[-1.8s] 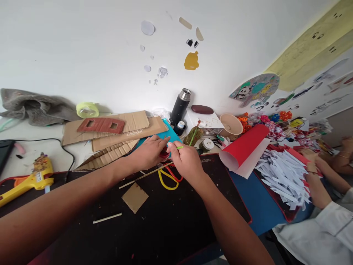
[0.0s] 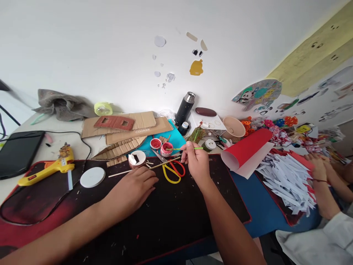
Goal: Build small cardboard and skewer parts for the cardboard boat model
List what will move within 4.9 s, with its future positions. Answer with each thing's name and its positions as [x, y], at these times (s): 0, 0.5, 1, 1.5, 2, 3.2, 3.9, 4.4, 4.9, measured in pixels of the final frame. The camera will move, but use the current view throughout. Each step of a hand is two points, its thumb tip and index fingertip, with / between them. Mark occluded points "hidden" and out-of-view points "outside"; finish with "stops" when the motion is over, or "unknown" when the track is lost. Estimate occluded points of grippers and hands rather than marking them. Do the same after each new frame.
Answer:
green paintbrush: [185, 149] [195, 161] [172, 178] [164, 179] [174, 177] [166, 176] [157, 177] [171, 179] [171, 179]
left hand: [154, 184]/[159, 182] [138, 202]/[155, 197] [134, 206]/[147, 199] [134, 207]/[145, 197] stops
right hand: [190, 141]/[182, 150] [204, 153]/[192, 162] [180, 169]/[173, 181] [169, 171]/[161, 183] [180, 168]/[173, 180] [171, 167]/[165, 179] [163, 169]/[156, 181] [177, 170]/[171, 183] [177, 170]/[171, 182]

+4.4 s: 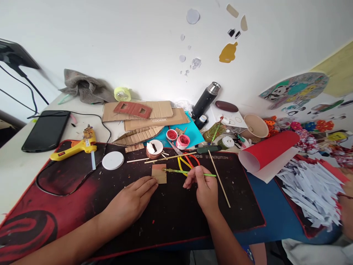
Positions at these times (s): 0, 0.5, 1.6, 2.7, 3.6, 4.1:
green paintbrush: [190, 173] [189, 173] [180, 174] [186, 171] [179, 167] [186, 169]
right hand: [198, 165]/[188, 176] [197, 164]/[189, 176] [188, 166]/[179, 178] [193, 163]/[184, 175] [185, 160]/[176, 171] [194, 161]/[185, 172]

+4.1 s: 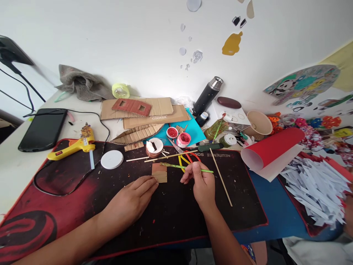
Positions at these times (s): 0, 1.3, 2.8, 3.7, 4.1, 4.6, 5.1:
green paintbrush: [187, 168] [179, 173] [185, 175] [192, 176] [197, 177] [196, 171] [193, 168]
right hand: [195, 161]/[186, 171] [187, 164]/[178, 177] [194, 168]/[184, 181] [201, 169]/[191, 181] [208, 170]/[197, 182] [206, 165]/[195, 175] [202, 161]/[192, 173]

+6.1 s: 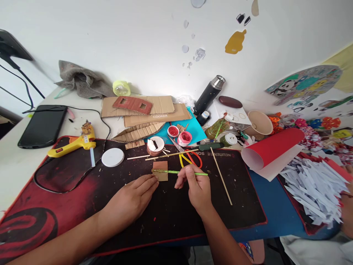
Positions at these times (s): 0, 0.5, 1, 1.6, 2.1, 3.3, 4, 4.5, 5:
green paintbrush: [180, 172] [181, 173] [197, 174] [185, 170] [189, 172] [192, 175] [195, 171] stops
right hand: [188, 165]/[178, 178] [189, 165]/[180, 178] [207, 166]/[197, 178] [193, 163]/[184, 175] [198, 164]/[188, 177] [201, 168]/[190, 179] [205, 165]/[195, 176] stops

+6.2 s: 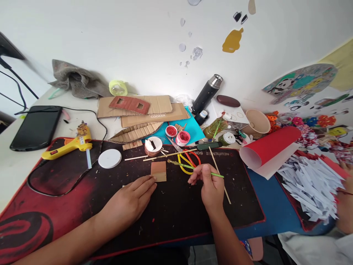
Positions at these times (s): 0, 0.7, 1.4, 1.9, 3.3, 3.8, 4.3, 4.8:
green paintbrush: [195, 169] [190, 171] [186, 168] [215, 159] [203, 140] [188, 168] [188, 168] [184, 171]
right hand: [204, 164]/[193, 173] [198, 165]/[187, 175] [194, 162]/[183, 171] [222, 152]/[208, 161] [207, 134]/[197, 143] [197, 159]/[187, 172] [195, 161]/[185, 173] [190, 167]/[180, 177]

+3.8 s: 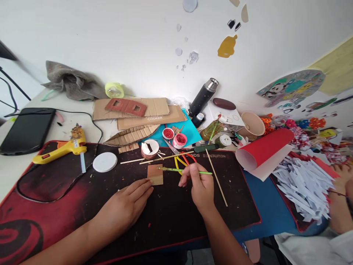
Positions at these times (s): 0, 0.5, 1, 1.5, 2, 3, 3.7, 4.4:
green paintbrush: [185, 171] [185, 171] [181, 175] [178, 178] [176, 176] [178, 178] [178, 182] [184, 180]
right hand: [194, 163]/[183, 175] [192, 164]/[182, 176] [187, 171]/[177, 181] [182, 174]/[175, 187] [181, 173]/[172, 184] [185, 173]/[175, 186] [183, 176]/[173, 189] [191, 175]/[182, 187]

